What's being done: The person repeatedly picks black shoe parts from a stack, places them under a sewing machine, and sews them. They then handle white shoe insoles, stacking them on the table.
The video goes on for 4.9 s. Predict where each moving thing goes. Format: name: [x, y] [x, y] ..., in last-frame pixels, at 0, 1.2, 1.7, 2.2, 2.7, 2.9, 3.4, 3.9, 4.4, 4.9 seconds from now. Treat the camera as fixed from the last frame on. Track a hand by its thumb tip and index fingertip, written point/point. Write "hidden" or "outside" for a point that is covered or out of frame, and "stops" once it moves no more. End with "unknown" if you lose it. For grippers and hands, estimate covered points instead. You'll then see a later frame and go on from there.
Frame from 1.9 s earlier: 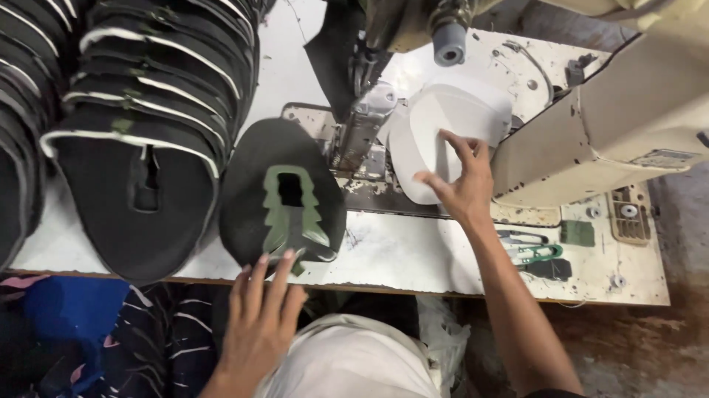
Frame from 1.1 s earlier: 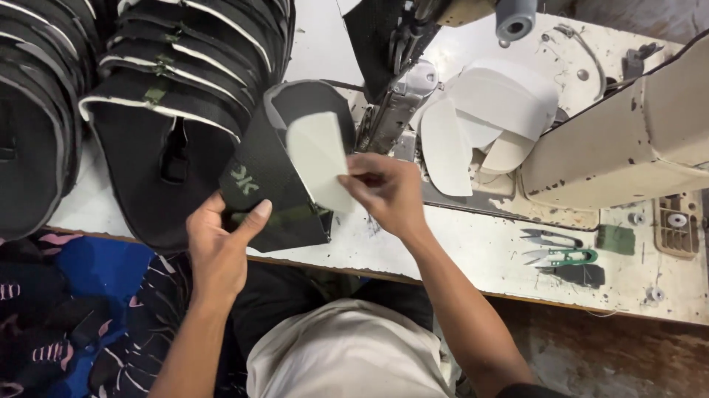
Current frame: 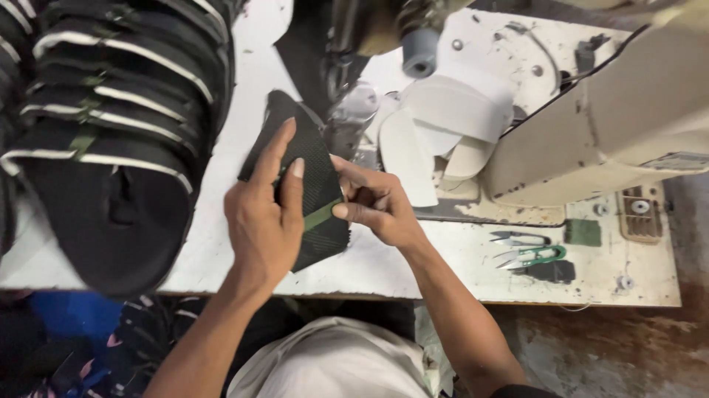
black shoe upper with green trim: [297, 182] [289, 120] [304, 73] [298, 41] [315, 1] [323, 2] [294, 53] stops
stack of white insole pieces: [407, 155] [407, 155] [407, 155] [407, 155] [407, 155] [407, 155] [403, 159] [410, 161] [378, 198] [372, 205]
left hand: [300, 164]/[293, 122] [294, 159]/[287, 96] [316, 93]/[300, 32] [308, 66]/[300, 1] [320, 53]/outside [326, 45]/[340, 2] [311, 137]/[255, 99] [357, 236]/[352, 211] [365, 195]/[383, 193] [359, 198]/[381, 193]
right hand: [335, 212]/[332, 159] [329, 146]/[361, 135] [389, 113]/[407, 108] outside [428, 19]/outside [450, 43]/[460, 24] [389, 193]/[427, 151] [399, 201]/[432, 157] [406, 188]/[429, 159] [443, 159]/[458, 142]

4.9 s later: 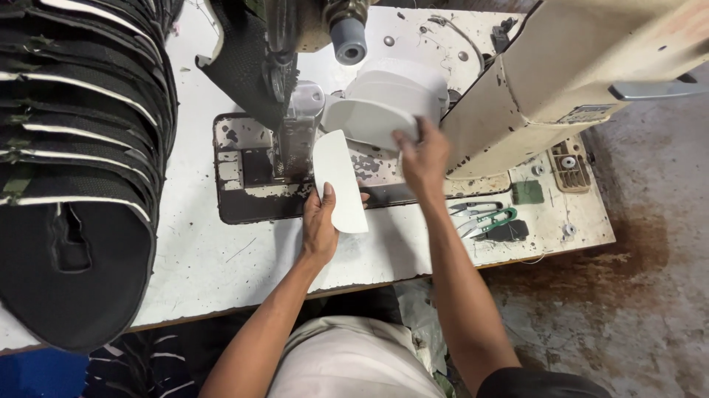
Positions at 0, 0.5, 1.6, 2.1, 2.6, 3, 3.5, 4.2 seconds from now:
stack of white insole pieces: [339, 182] [379, 204] [358, 197] [362, 203] [355, 207] [349, 206] [353, 205] [354, 197]
left hand: [328, 184]/[347, 177] [343, 189]/[373, 185] [340, 193]/[359, 181] [324, 189]/[361, 183] [328, 195]/[357, 184] [320, 190]/[356, 181] [332, 198]/[358, 191] [338, 205]/[359, 187]
right hand: [395, 135]/[404, 119] [379, 158]/[386, 138] [409, 100]/[389, 75] [366, 152]/[350, 145] [386, 144]/[380, 109] [399, 134]/[385, 120] [400, 138]/[384, 114] [401, 106]/[389, 63]

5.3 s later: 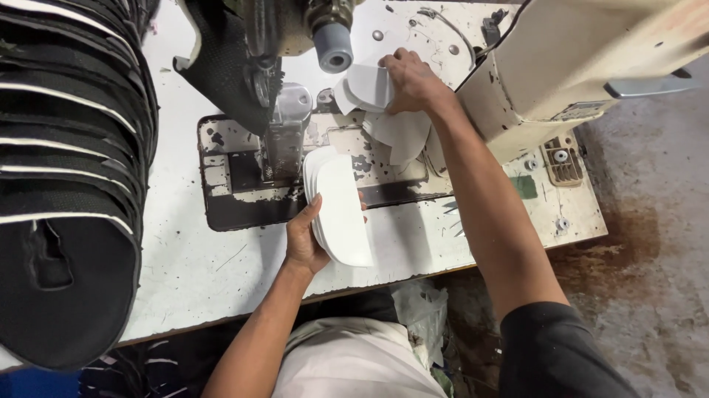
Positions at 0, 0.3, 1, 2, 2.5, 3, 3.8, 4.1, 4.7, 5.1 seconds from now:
stack of white insole pieces: [338, 207] [338, 206] [345, 193] [358, 163] [361, 166] [359, 168] [368, 168] [372, 166] [372, 167] [376, 164]
left hand: [316, 195]/[350, 187] [318, 197]/[349, 185] [348, 202]/[357, 171] [351, 162]/[342, 156] [357, 165]/[335, 155] [354, 167]/[336, 156] [357, 170]/[343, 154] [360, 168]/[343, 154] [360, 168]/[342, 154] [351, 165]/[347, 155]
right hand: [390, 115]/[382, 61] [389, 98]/[383, 78] [387, 216]/[381, 182] [387, 201]/[404, 139] [400, 118]/[412, 85] [414, 116]/[438, 64] [415, 141]/[408, 124] [410, 149]/[391, 108] [409, 142]/[401, 117] [379, 213]/[388, 186]

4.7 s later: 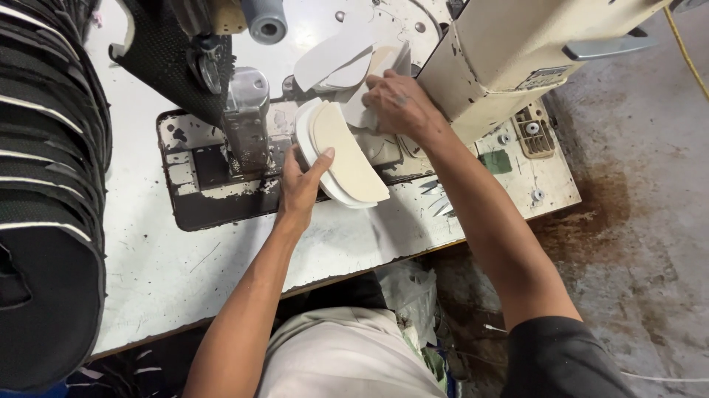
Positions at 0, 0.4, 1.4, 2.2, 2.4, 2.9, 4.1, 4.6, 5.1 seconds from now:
stack of white insole pieces: [342, 154] [346, 149] [332, 152] [333, 152] [335, 152] [335, 154] [348, 150] [351, 150] [377, 161]
left hand: [330, 154]/[312, 143] [320, 152]/[318, 144] [337, 157]/[306, 140] [337, 156]/[308, 142] [338, 156]/[307, 143] [335, 154]/[308, 145] [316, 154]/[308, 136] [343, 166]/[318, 139] [363, 169]/[347, 152]
right hand: [380, 127]/[370, 102] [351, 198]/[358, 170] [355, 56]/[344, 52] [334, 33]/[365, 24] [361, 49]/[332, 29] [353, 59]/[343, 42] [354, 169]/[353, 142] [404, 85]/[375, 73] [421, 102]/[398, 71]

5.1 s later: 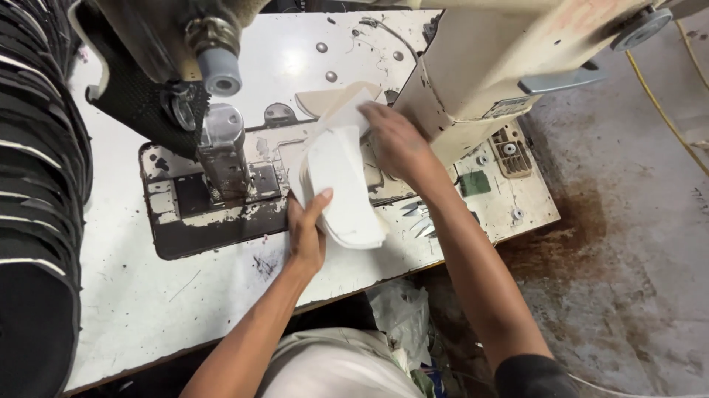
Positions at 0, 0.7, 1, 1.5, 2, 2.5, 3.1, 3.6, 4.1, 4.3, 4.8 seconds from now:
stack of white insole pieces: [341, 188] [307, 208] [303, 217] [335, 174] [365, 154] [342, 156] [301, 158] stops
bunch of white and cream insole pieces: [329, 101] [311, 98] [305, 112] [392, 140] [413, 168] [356, 156] [271, 191] [280, 207] [269, 201] [262, 201] [262, 193]
left hand: [328, 196]/[317, 178] [294, 220]/[290, 201] [296, 224]/[291, 202] [338, 176]/[315, 153] [368, 145]/[314, 130] [326, 157]/[327, 143] [257, 193]/[277, 193] [257, 197]/[285, 189] [263, 200]/[283, 199] [260, 200]/[274, 201] [256, 200]/[271, 188]
right hand: [388, 128]/[364, 99] [345, 94]/[339, 78] [336, 127]/[336, 110] [389, 177]/[417, 121] [406, 200]/[433, 155] [357, 176]/[377, 137] [266, 223]/[298, 161] [338, 187]/[343, 164] [292, 215]/[291, 185] [270, 223]/[272, 194] [276, 226]/[278, 178]

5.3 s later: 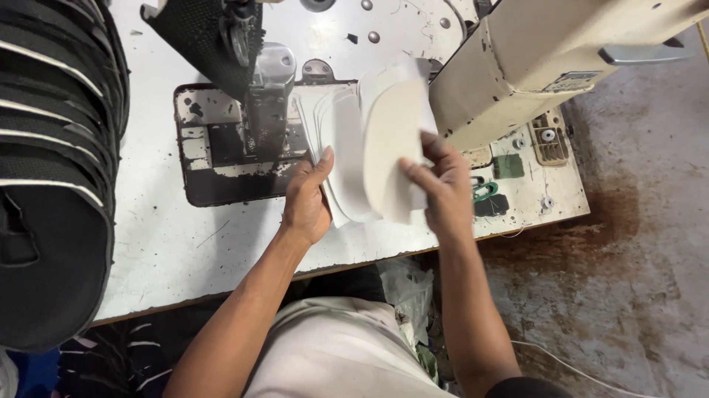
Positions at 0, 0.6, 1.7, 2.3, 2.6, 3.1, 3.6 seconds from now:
bunch of white and cream insole pieces: [371, 153] [356, 157] [364, 150] [364, 148] [366, 149] [345, 168] [370, 156]
left hand: [326, 152]/[344, 150] [322, 151]/[347, 149] [364, 167]/[321, 125] [368, 194]/[323, 119] [361, 192]/[325, 121] [312, 172]/[322, 156] [364, 157]/[358, 142]
right hand: [402, 164]/[408, 134] [364, 177]/[379, 152] [369, 175]/[368, 152] [374, 175]/[372, 153] [376, 172]/[376, 147] [371, 176]/[372, 151] [394, 166]/[389, 148]

